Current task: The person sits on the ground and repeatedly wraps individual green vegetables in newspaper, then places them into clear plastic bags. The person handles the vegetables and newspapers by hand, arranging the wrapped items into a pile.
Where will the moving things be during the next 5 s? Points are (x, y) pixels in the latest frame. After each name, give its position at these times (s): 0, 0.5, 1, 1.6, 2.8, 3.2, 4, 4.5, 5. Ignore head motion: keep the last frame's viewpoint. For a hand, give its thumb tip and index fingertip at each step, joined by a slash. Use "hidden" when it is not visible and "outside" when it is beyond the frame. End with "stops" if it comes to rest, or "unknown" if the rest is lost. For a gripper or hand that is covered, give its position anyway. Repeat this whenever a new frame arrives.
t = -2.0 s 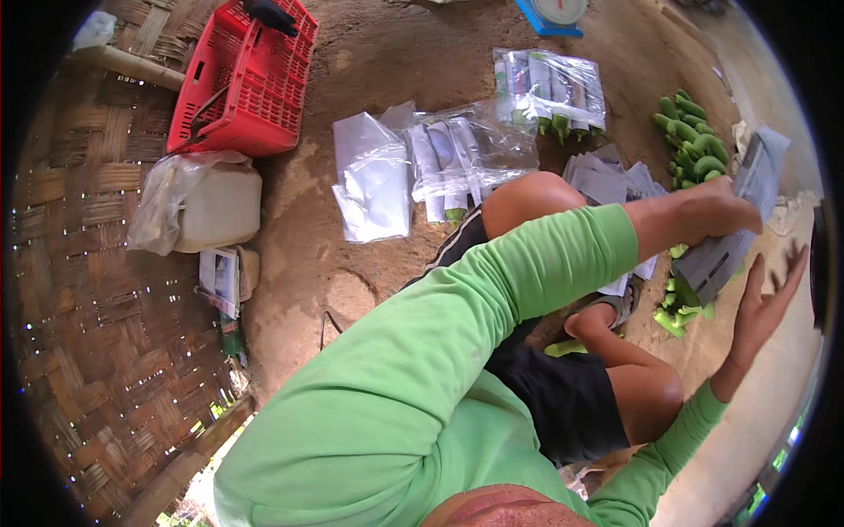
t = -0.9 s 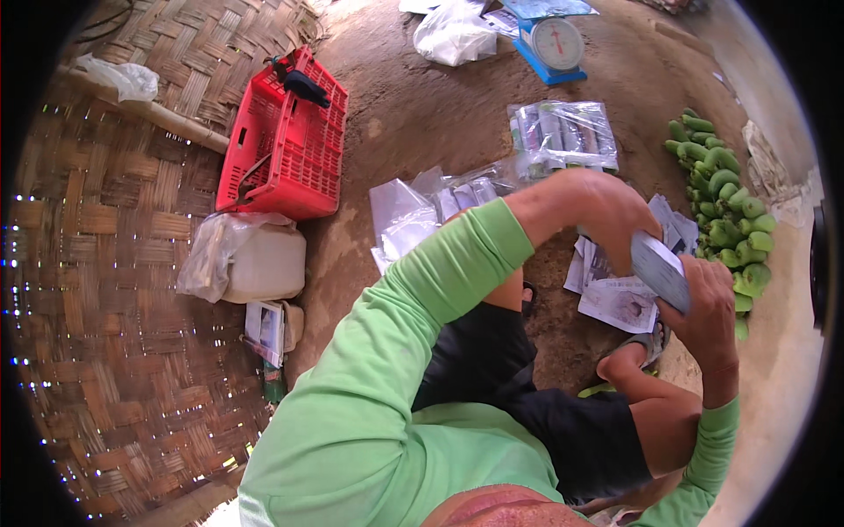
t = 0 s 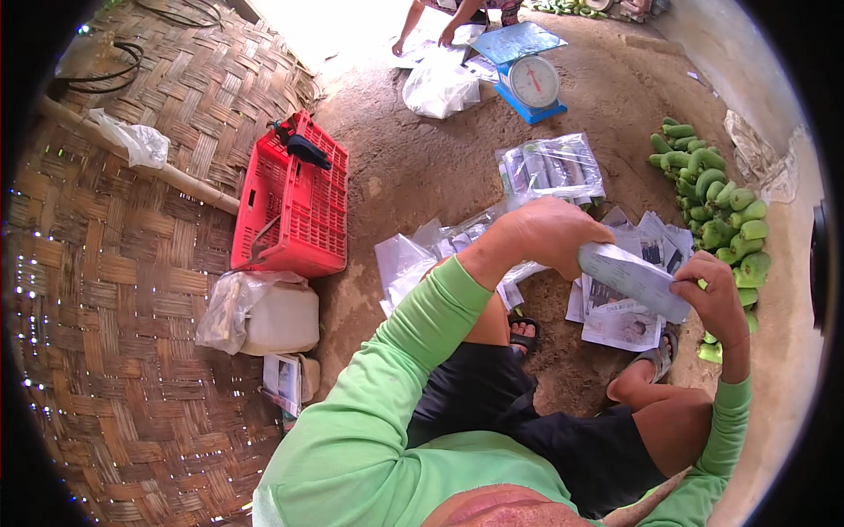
newspaper-wrapped green gourd: (632, 281) (624, 285) (626, 289) (608, 287) (528, 280) stops
long straight green gourd: hidden hidden hidden hidden hidden hidden (618, 437) (629, 450) (714, 403)
left hand: (570, 277)/(604, 247) (589, 301)/(620, 266) (591, 304)/(607, 265) (501, 290)/(501, 251) (486, 252)/(480, 237) (511, 154)/(515, 144) (628, 254)/(634, 242) (629, 267)/(635, 258) (661, 303)/(668, 285)
right hand: (678, 295)/(681, 284) (629, 318)/(631, 246) (632, 318)/(639, 274) (620, 312)/(628, 296) (596, 249)/(594, 247) (758, 316)/(763, 309) (620, 440)/(613, 446) (630, 447)/(630, 447) (727, 396)/(730, 384)

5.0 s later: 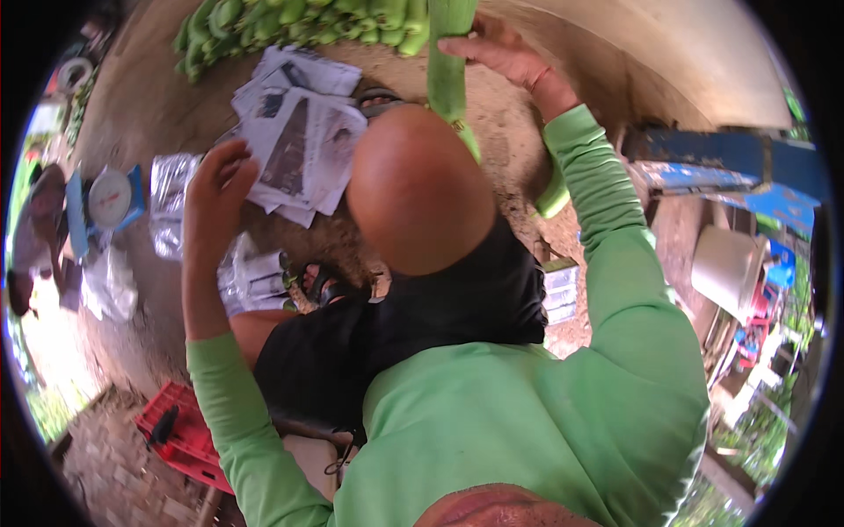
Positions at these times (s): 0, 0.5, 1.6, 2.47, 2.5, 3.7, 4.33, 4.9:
long straight green gourd: (448, 63) (219, 143) (217, 153) (213, 144) (208, 146) (279, 143) (346, 133) (344, 137)
newspaper sheet with large round photos: (298, 148) (298, 148) (298, 148) (301, 150) (307, 143) (342, 147) (337, 143) (332, 148)
left hand: (251, 166)/(243, 144) (233, 136)/(214, 127) (227, 142)/(227, 143) (223, 180)/(214, 153) (220, 182)/(212, 154) (282, 174)/(269, 155) (351, 161)/(334, 143) (349, 162)/(339, 146)
right hand: (442, 42)/(438, 30) (214, 93)/(224, 92) (383, 119)/(378, 122) (310, 59)/(309, 53) (311, 56)/(312, 49) (390, 109)/(390, 111) (395, 111)/(398, 112) (392, 115)/(392, 108)

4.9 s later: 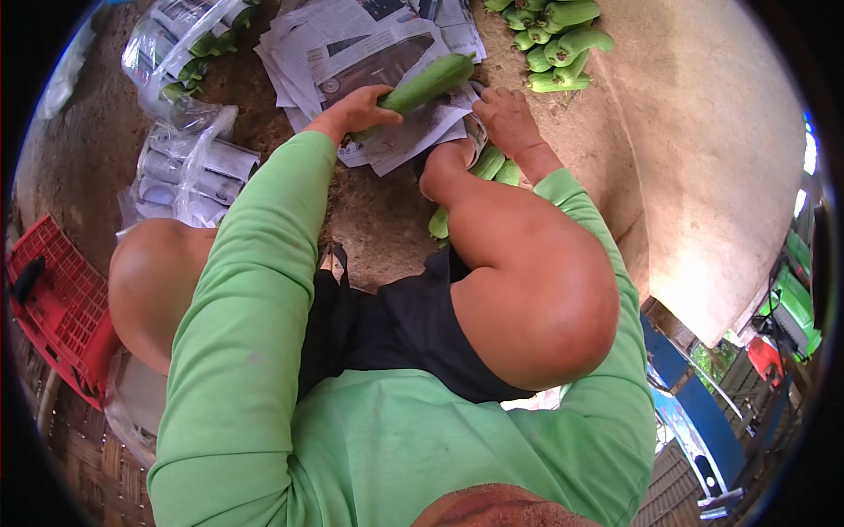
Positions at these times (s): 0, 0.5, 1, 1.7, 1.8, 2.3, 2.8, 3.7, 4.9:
long straight green gourd: (413, 94) (405, 99) (395, 97) (396, 93) (392, 88) outside hidden hidden outside
newspaper sheet with large round photos: (396, 95) (395, 86) (389, 78) (389, 76) (388, 72) outside hidden hidden outside
left hand: (398, 122)/(395, 94) (408, 97)/(394, 97) (389, 109)/(370, 99) (381, 113)/(385, 79) (388, 120)/(388, 75) outside unknown
right hand: (475, 121)/(482, 116) (465, 71)/(469, 65) (449, 55)/(453, 55) (397, 92)/(397, 90) (399, 89)/(399, 88) unknown

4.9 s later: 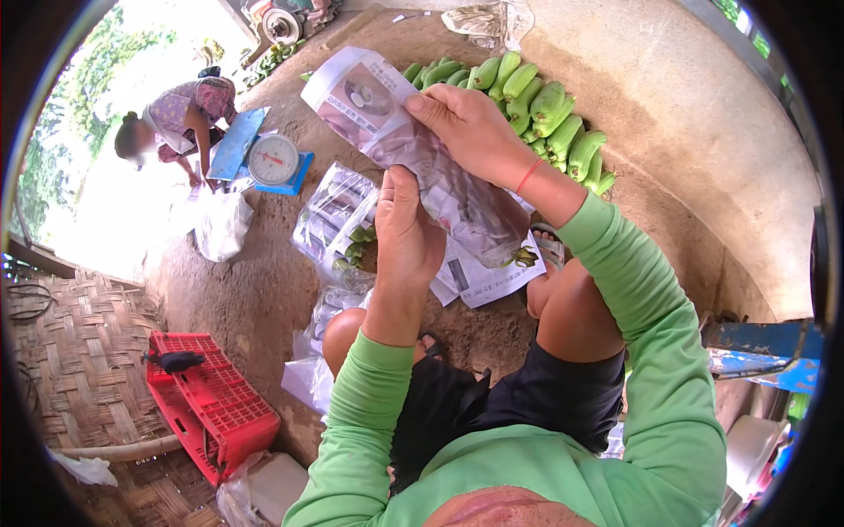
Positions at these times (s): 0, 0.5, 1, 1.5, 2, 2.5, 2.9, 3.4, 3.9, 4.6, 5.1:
long straight green gourd: (429, 169) (426, 174) (421, 197) (465, 121) (430, 235) (432, 258) (409, 238) (409, 235) (398, 227) (414, 258) (384, 304)
newspaper sheet with large round photos: (422, 161) (418, 166) (419, 194) (462, 117) (430, 235) (432, 258) (409, 238) (409, 235) (398, 227) (414, 258) (384, 304)
open clear plastic bag of wrapped gourds: (335, 306) (335, 306) (335, 306) (335, 306) (335, 306) (335, 306) (335, 306) (335, 306) (335, 306) (335, 306) (314, 318)
left hand: (392, 164)/(414, 137) (383, 163)/(425, 134) (443, 194)/(464, 175) (500, 203)/(432, 138) (427, 281)/(439, 227) (426, 291)/(418, 235) (401, 275)/(389, 229) (397, 261)/(370, 219) (369, 242)/(347, 217) (366, 322)/(344, 304) (356, 315)/(346, 305)
right hand: (405, 99)/(426, 128) (416, 107)/(416, 138) (411, 119)/(403, 104) (467, 76)/(467, 58) (447, 262)/(379, 179) (473, 268)/(435, 232) (452, 252)/(423, 205) (453, 252)/(415, 203) (442, 245)/(419, 201) (446, 259)/(446, 242) (399, 306)/(405, 301)

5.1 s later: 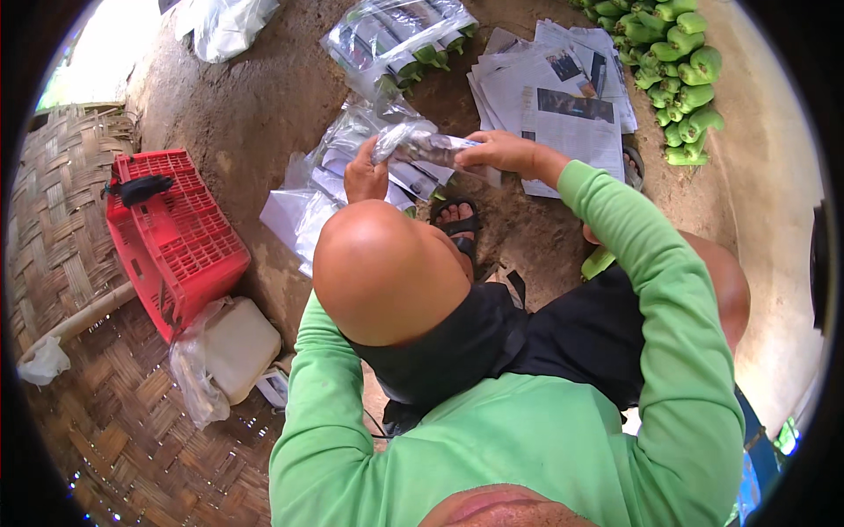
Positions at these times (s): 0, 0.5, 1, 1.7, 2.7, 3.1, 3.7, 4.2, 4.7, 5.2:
long straight green gourd: (435, 150) (407, 124) stops
newspaper sheet with large round photos: (435, 150) (407, 124) stops
strongly curved green gourd: hidden hidden hidden hidden (689, 336) (689, 336) (665, 319) (671, 271) (677, 279) (677, 279)
left hand: (386, 152)/(376, 135) (411, 192)/(408, 184) (398, 185)/(389, 171) (581, 13)/outside (545, 69)/(544, 51) (575, 78)/(571, 60) (583, 88)/(575, 65) (607, 113)/(602, 88) (614, 132)/(613, 108) (597, 142)/(596, 117)
right hand: (457, 161)/(458, 155) (431, 142)/(435, 131) (461, 111)/(468, 101) (688, 32)/(675, 36) (656, 247)/(649, 247) (624, 289)/(630, 284) (637, 306)/(647, 316) (637, 255)/(650, 259) (611, 269)/(619, 272) (613, 252)/(614, 262)

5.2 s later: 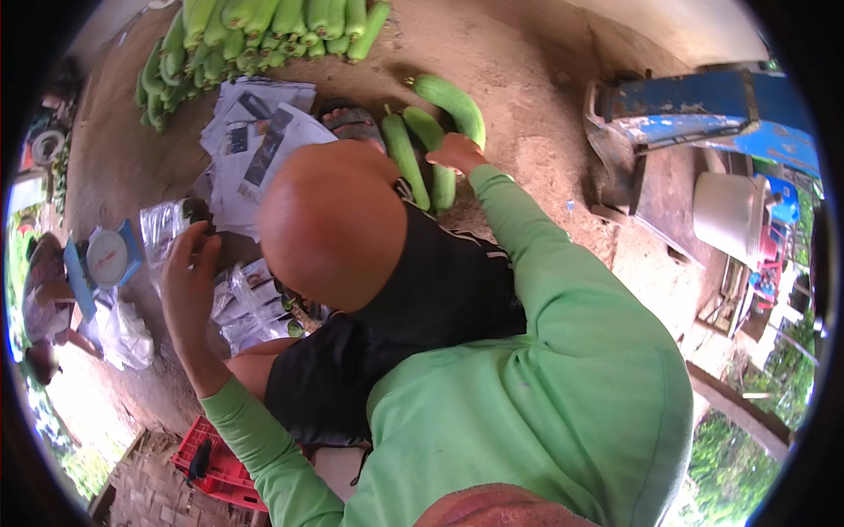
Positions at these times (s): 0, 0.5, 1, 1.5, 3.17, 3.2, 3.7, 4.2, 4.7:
slightly curved green gourd: (437, 152) (400, 64) (84, 214) (121, 229) (168, 285) (166, 286) (135, 298) (136, 348) (216, 315)
newspaper sheet with dark rectangular photo: (281, 152) (281, 152) (281, 152) (281, 152) (299, 169) (297, 167) (172, 199) (173, 271) (304, 288)
left hand: (214, 241)/(204, 226) (196, 226)/(184, 212) (157, 220)/(123, 173) (183, 227)/(174, 203) (125, 255)/(121, 223) (124, 259)/(120, 226) (122, 285)/(110, 244) (153, 345)/(129, 281) (315, 329)/(254, 214)
right hand: (428, 161)/(447, 159) (415, 88)/(432, 60) (107, 228)/(107, 173) (77, 228)/(65, 187) (325, 169)/(328, 165) (319, 166)/(324, 163) (176, 146)/(172, 157) (282, 246)/(233, 267) (413, 275)/(376, 295)

